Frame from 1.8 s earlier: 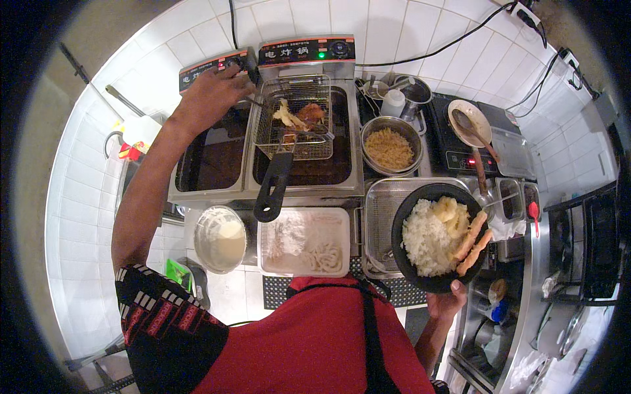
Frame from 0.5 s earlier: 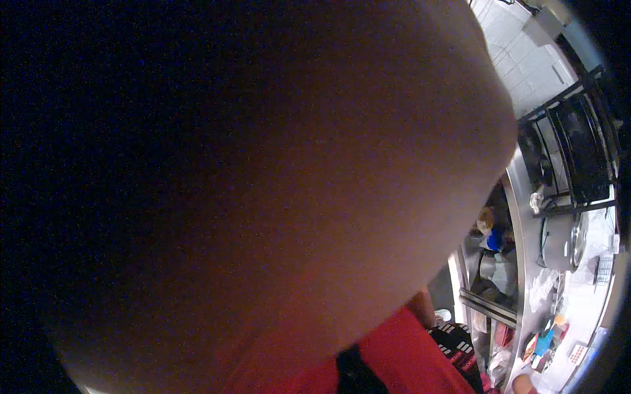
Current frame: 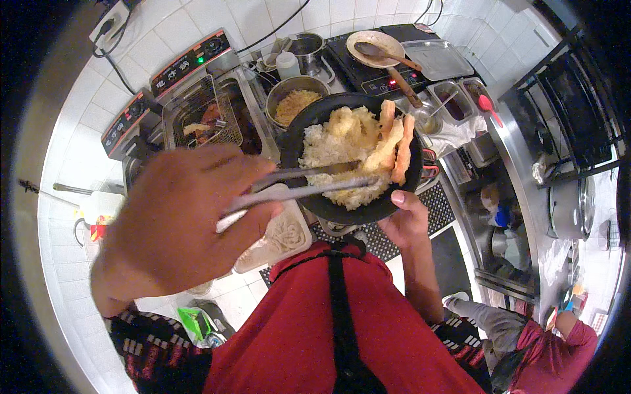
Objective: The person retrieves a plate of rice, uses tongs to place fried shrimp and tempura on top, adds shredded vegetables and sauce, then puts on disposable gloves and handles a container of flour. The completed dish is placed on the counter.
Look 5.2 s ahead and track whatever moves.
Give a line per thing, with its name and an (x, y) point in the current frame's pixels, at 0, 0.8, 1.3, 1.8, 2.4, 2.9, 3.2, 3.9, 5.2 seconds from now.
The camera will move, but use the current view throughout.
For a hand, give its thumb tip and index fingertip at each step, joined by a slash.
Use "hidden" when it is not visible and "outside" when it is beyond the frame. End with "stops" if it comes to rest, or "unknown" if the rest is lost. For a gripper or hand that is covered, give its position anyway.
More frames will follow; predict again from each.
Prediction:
black bowl of rice: (352, 158) (346, 155) (348, 159) (352, 154) (350, 162) (367, 166) (376, 168) (357, 162) (338, 170)
long metal tongs: (301, 183) (331, 205) (320, 213) (326, 217) (319, 218) (162, 101) (165, 128) (141, 127) (263, 202)
tempura shrimp: (385, 147) (388, 160) (379, 172) (385, 161) (383, 175) stops
tempura shrimp: (195, 128) (195, 128) (195, 128) (195, 128) (195, 128) (195, 128) (195, 128) (164, 110) (359, 157)
left hand: (268, 212)/(272, 170) (291, 252)/(293, 220) (283, 268)/(288, 227) (293, 261)/(303, 238) (277, 264)/(296, 222) (149, 115)/(145, 106) (147, 130)/(150, 121) (123, 137)/(124, 122) (229, 248)/(218, 189)
right hand: (392, 195)/(377, 155) (382, 182)/(368, 159) (391, 186)/(375, 154) (392, 183)/(377, 153) (400, 191)/(377, 161) (416, 199)/(397, 168) (424, 202)/(406, 173) (403, 196)/(387, 162) (393, 202)/(368, 165)

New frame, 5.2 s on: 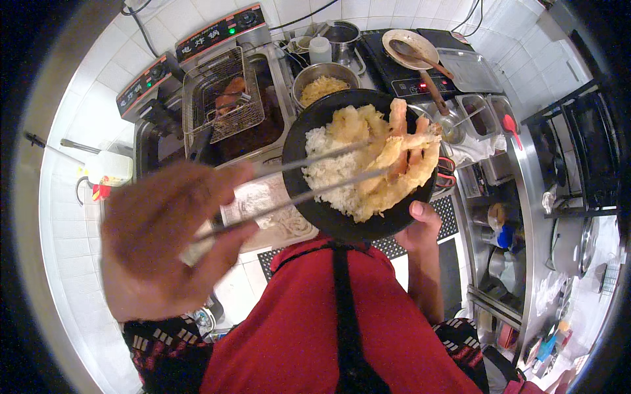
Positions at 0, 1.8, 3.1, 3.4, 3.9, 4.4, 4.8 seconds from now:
black bowl of rice: (360, 164) (364, 163) (361, 164) (359, 162) (382, 162) (459, 146) (480, 136)
long metal tongs: (286, 187) (307, 177) (291, 181) (280, 171) (259, 125) (332, 185) (366, 156)
tempura shrimp: (388, 156) (404, 160) (396, 158) (393, 159) (490, 112) stops
wire skimmer: (345, 203) (345, 203) (345, 203) (345, 203) (345, 203) (345, 203) (387, 167)
left hand: (241, 230)/(240, 166) (277, 197)/(282, 167) (274, 222)/(280, 181) (266, 213)/(271, 169) (243, 195)/(233, 154) (342, 210)/(328, 198) (351, 192)/(338, 180)
right hand: (411, 206)/(389, 164) (421, 202)/(396, 159) (412, 202)/(389, 166) (412, 199)/(388, 162) (426, 200)/(410, 167) (492, 171)/(476, 147) (509, 162)/(495, 141)

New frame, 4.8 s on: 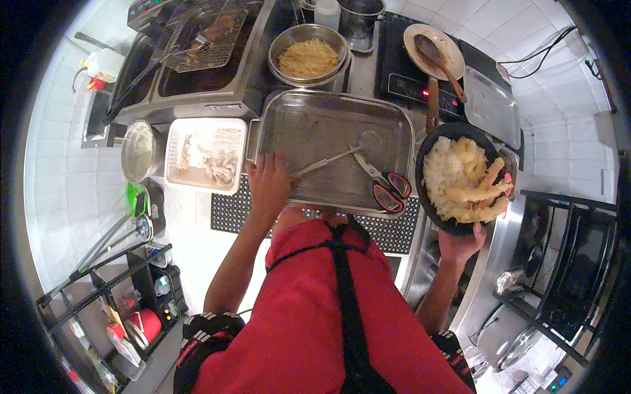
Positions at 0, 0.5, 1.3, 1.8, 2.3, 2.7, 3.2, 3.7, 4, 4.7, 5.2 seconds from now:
black bowl of rice: (460, 178) (444, 174) (404, 158) (408, 151) (409, 150) (403, 141) (390, 124) (385, 123) (387, 120) (399, 119) (397, 124)
wire skimmer: (333, 159) (347, 141) (295, 63) (298, 63) (305, 62) (302, 72) (359, 103) (388, 116) (393, 110) (404, 103) (410, 86)
left hand: (288, 166)/(280, 149) (315, 169)/(316, 156) (279, 82)/(275, 82) (283, 78)/(277, 76) (299, 68)/(283, 75) (294, 76)/(291, 89) (305, 144)/(297, 139) (317, 168)/(315, 137) (317, 159)/(315, 130) (319, 141)/(325, 112) (320, 118)/(327, 88)
right hand: (476, 225)/(476, 194) (461, 222)/(457, 190) (430, 201)/(424, 173) (435, 195)/(424, 167) (429, 193)/(422, 165) (413, 188)/(409, 171) (431, 164)/(411, 136) (430, 161)/(406, 131) (433, 159)/(410, 127) (445, 161)/(419, 127) (443, 171)/(419, 134)

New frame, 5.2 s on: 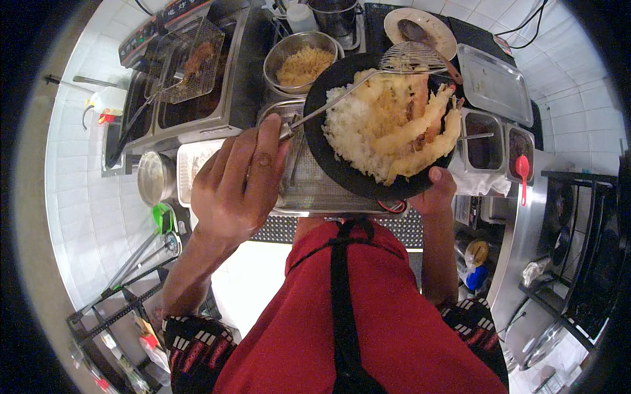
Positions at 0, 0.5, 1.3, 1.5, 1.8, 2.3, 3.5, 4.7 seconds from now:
black bowl of rice: (380, 126) (399, 133) (412, 138) (405, 137) (393, 129) (363, 121) (378, 125) (449, 272)
wire skimmer: (347, 94) (249, 56) (280, 64) (276, 71) (264, 67) (329, 128) (268, 62) hidden
left hand: (278, 143)/(271, 116) (231, 92)/(227, 92) (266, 79)/(264, 79) (264, 76)/(253, 82) (253, 81)/(245, 101) (275, 185)/(269, 165) (254, 82)/(249, 84) (424, 221)/(440, 233)
right hand: (434, 170)/(407, 132) (443, 181)/(424, 140) (446, 190)/(434, 149) (431, 183)/(424, 150) (417, 175)/(408, 148) (405, 163)/(385, 143) (419, 177)/(406, 142) (374, 311)/(390, 296)

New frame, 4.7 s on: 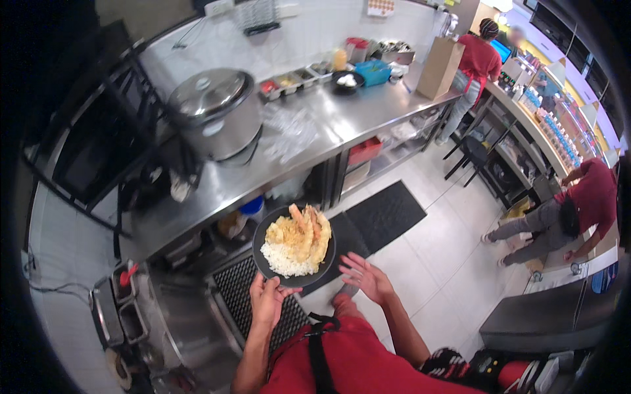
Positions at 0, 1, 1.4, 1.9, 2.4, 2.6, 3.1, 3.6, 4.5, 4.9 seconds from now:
black bowl of rice: (294, 245) (293, 240) (278, 247) stops
small dark tongs: hidden (244, 191) (244, 191) (267, 163) (244, 159) (199, 169) (200, 194) (189, 199) (197, 193) (214, 192)
left hand: (277, 277)/(278, 260) (277, 256)/(281, 243) (260, 240)/(257, 233) (267, 189)/(270, 179) (254, 184)/(259, 173) (208, 194)/(211, 183) (204, 212)/(199, 208) (199, 216)/(196, 213) (212, 208)/(205, 202) (230, 202)/(227, 200)
right hand: (366, 262)/(350, 256) (391, 362)/(387, 356) (386, 286)/(381, 282) (395, 247)/(389, 250) (392, 281)/(387, 284) (396, 297)/(391, 299) (392, 313)/(388, 314) (392, 318)/(388, 319) (390, 323)/(386, 324) (389, 328)/(385, 328)

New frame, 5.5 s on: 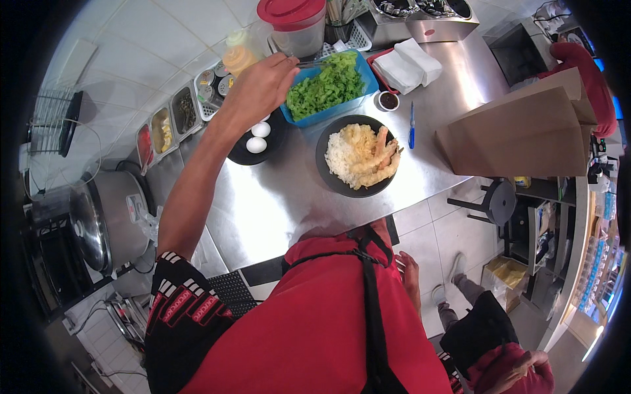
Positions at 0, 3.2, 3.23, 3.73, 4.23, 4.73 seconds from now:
small dark tongs: (304, 64) (322, 150) (324, 152) (325, 157) (296, 90) (295, 84)
bunch of green lettuce: (340, 69) (336, 161) (336, 160) (334, 156) stops
left hand: (297, 71)/(298, 63) (304, 161)/(307, 147) (304, 163)/(307, 150) (310, 171)/(311, 159) (278, 96)/(274, 88) (281, 93)/(278, 91)

